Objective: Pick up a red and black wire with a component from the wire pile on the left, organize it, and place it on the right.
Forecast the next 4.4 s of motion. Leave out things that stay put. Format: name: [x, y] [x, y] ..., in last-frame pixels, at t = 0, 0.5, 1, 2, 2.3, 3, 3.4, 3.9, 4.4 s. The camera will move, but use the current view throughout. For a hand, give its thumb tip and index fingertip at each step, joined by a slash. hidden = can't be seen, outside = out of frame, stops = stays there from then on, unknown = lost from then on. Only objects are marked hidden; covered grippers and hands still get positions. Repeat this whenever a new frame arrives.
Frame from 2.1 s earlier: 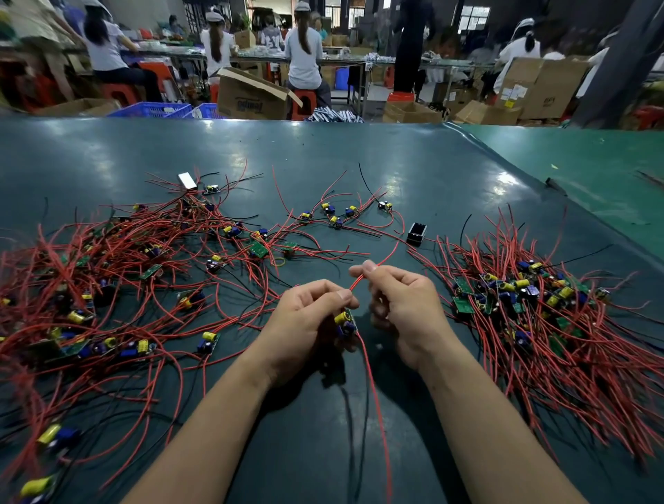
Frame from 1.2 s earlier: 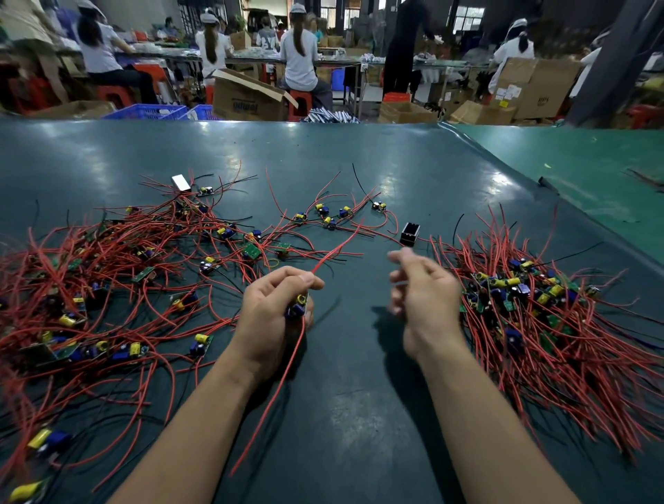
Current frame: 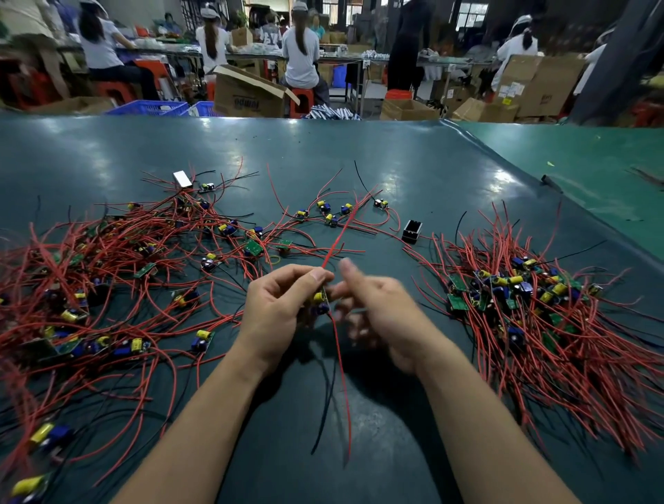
small circuit board with red and black wires: [320, 302] [387, 245] [383, 242] hidden hidden hidden hidden hidden hidden
small circuit board with red and black wires: [185, 297] [185, 297] [185, 297] hidden hidden [192, 289] [180, 259] [205, 279] [201, 266]
left hand: [320, 273]/[329, 280] [280, 253]/[301, 256] [308, 254]/[324, 273] [186, 268]/[173, 259] [175, 278]/[163, 290] [190, 283]/[179, 277] [181, 262]/[172, 257] [191, 281]/[186, 272] [201, 265]/[191, 246]
right hand: [342, 261]/[334, 296] [397, 235]/[393, 242] [386, 240]/[385, 240] [404, 249]/[392, 259] [394, 252]/[382, 263] [378, 254]/[367, 270] [373, 256]/[362, 271] [354, 265]/[347, 283] [349, 271]/[343, 287]

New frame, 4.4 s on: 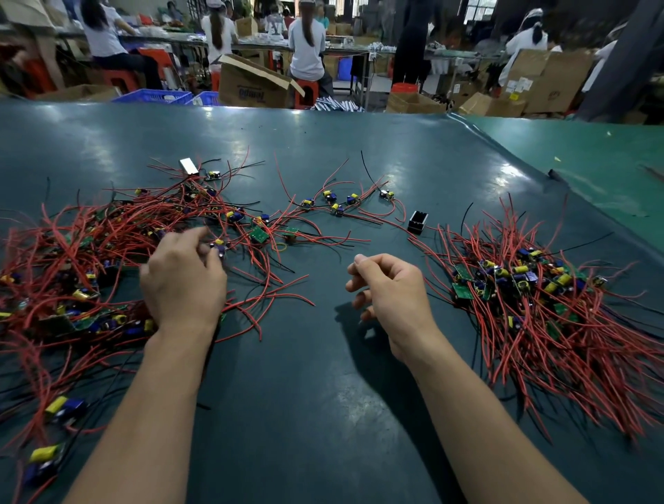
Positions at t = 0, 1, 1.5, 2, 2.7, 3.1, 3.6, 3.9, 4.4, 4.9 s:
small circuit board with red and black wires: [211, 249] [359, 277] [338, 269] [334, 267] [330, 271] [329, 263] [318, 247] [315, 266] [337, 305] [321, 325]
left hand: [210, 249]/[200, 230] [331, 279]/[356, 264] [334, 265]/[324, 254] [337, 279]/[328, 255] [339, 286]/[333, 260] [340, 276]/[329, 255] [320, 256]/[312, 242] [314, 239]/[337, 252] [351, 271]/[367, 297] [355, 307]/[352, 334]
right hand: [357, 257]/[350, 273] [359, 244]/[345, 245] [342, 264]/[338, 248] [350, 258]/[350, 264] [342, 266]/[344, 266] [387, 241]/[382, 252] [437, 230]/[432, 238] [379, 242]/[364, 257] [343, 269]/[347, 280] [405, 238]/[406, 242]

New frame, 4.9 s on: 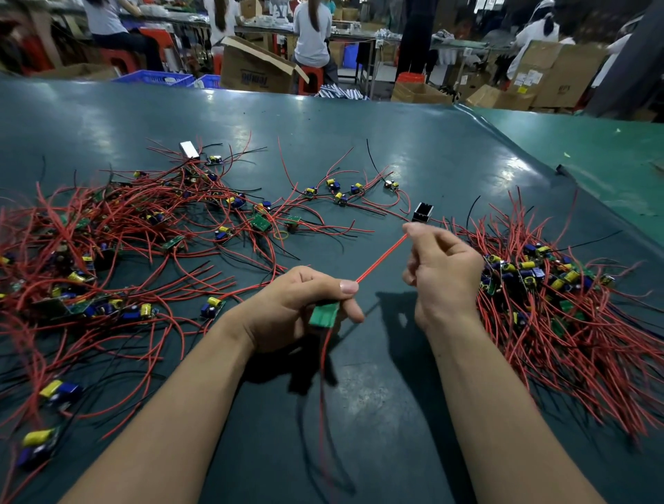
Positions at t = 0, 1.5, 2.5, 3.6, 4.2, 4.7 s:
small circuit board with red and black wires: [324, 315] [351, 247] hidden hidden hidden hidden
small circuit board with red and black wires: [172, 243] [172, 243] hidden [346, 250] [345, 236] [349, 247]
left hand: [358, 297]/[354, 324] [327, 252]/[335, 237] [212, 252]/[187, 240] [331, 266]/[343, 246] [328, 230]/[341, 255] [346, 245]/[352, 243]
right hand: [411, 229]/[412, 233] [333, 239]/[319, 285] [374, 242]/[368, 244] [350, 236]/[352, 244] [361, 234]/[356, 242] [348, 248]/[353, 244]

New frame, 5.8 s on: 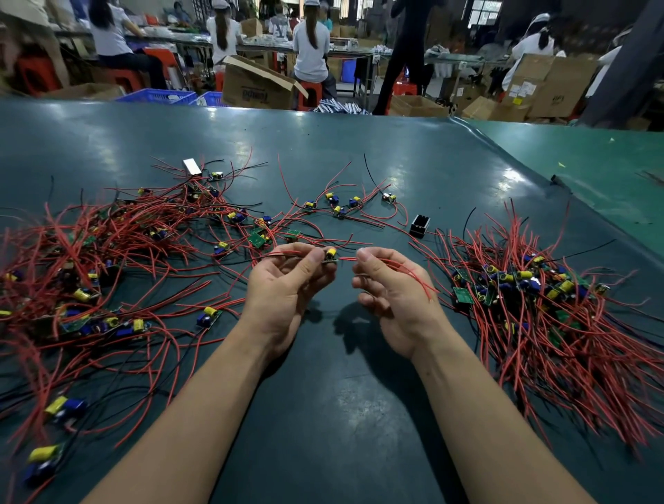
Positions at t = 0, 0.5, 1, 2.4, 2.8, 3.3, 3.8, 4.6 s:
small circuit board with red and black wires: [329, 255] [341, 261] [323, 247] [343, 294] [338, 296] [318, 289] [323, 250] [318, 248]
left hand: [320, 253]/[318, 251] [339, 272]/[335, 254] [324, 256]/[318, 243] [350, 270]/[366, 290] [354, 275]/[358, 297] [344, 262]/[339, 283] [311, 255]/[310, 242] [309, 254]/[292, 250]
right hand: [355, 252]/[360, 256] [353, 256]/[351, 261] [413, 238]/[407, 243] [357, 257]/[344, 264] [379, 238]/[373, 251] [430, 240]/[422, 247] [339, 260]/[326, 253] [399, 231]/[398, 236]

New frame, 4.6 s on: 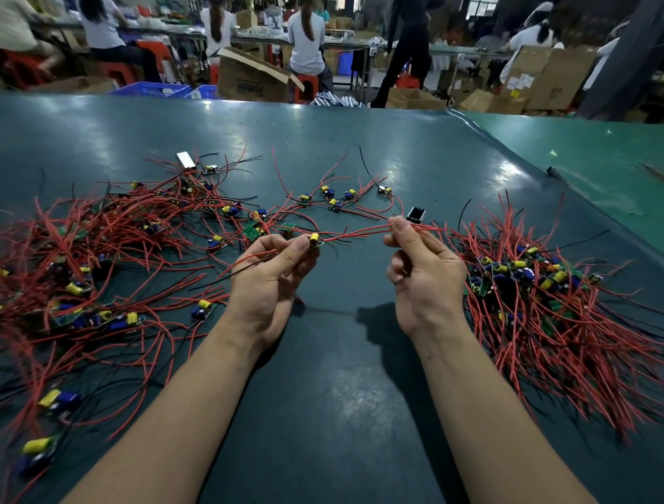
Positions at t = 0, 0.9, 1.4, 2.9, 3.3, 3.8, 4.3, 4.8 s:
small circuit board with red and black wires: [312, 240] [503, 258] stops
small circuit board with red and black wires: [215, 242] [215, 242] [215, 242] [215, 256] [203, 229] [260, 238] [331, 250] [334, 241]
left hand: [303, 246]/[286, 243] [319, 261]/[333, 242] [307, 256]/[320, 243] [213, 259]/[207, 235] [203, 233]/[191, 213] [314, 237]/[327, 239] [343, 249]/[319, 259] [323, 247]/[325, 236]
right hand: [394, 222]/[392, 227] [486, 224]/[454, 243] [400, 240]/[388, 247] [396, 243]/[382, 250] [394, 243]/[382, 250] [342, 233]/[317, 258] [349, 248]/[342, 241] [358, 240]/[351, 238]

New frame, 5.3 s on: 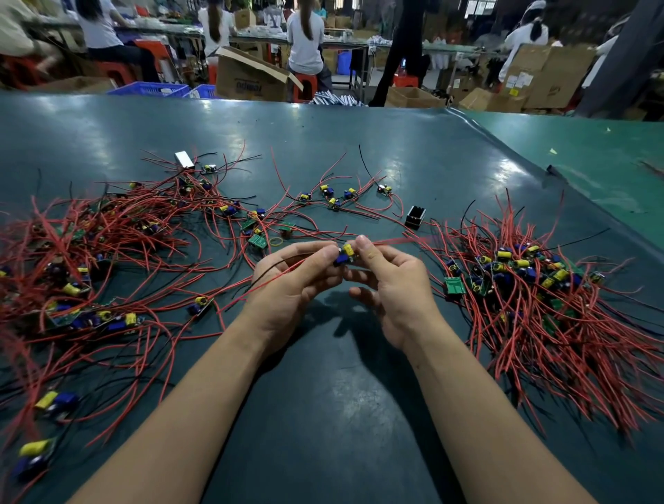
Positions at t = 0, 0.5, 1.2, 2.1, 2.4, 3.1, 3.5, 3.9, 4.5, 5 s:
small circuit board with red and black wires: [344, 255] [329, 249] [336, 262] [315, 279] [327, 298] [333, 314] [325, 278] [369, 233] [473, 289] [473, 289]
left hand: [334, 253]/[337, 247] [325, 251]/[329, 246] [328, 261]/[336, 257] [327, 254]/[348, 274] [340, 269]/[354, 296] [355, 286]/[361, 317] [325, 251]/[345, 263] [278, 231]/[298, 231] [276, 256]/[266, 239] [262, 256]/[248, 256]
right hand: [354, 238]/[344, 246] [385, 230]/[374, 243] [427, 236]/[424, 221] [386, 217]/[338, 251] [341, 253]/[347, 264] [392, 233]/[395, 249] [334, 251]/[329, 298] [356, 243]/[345, 258] [395, 235]/[383, 242] [367, 246]/[357, 258]

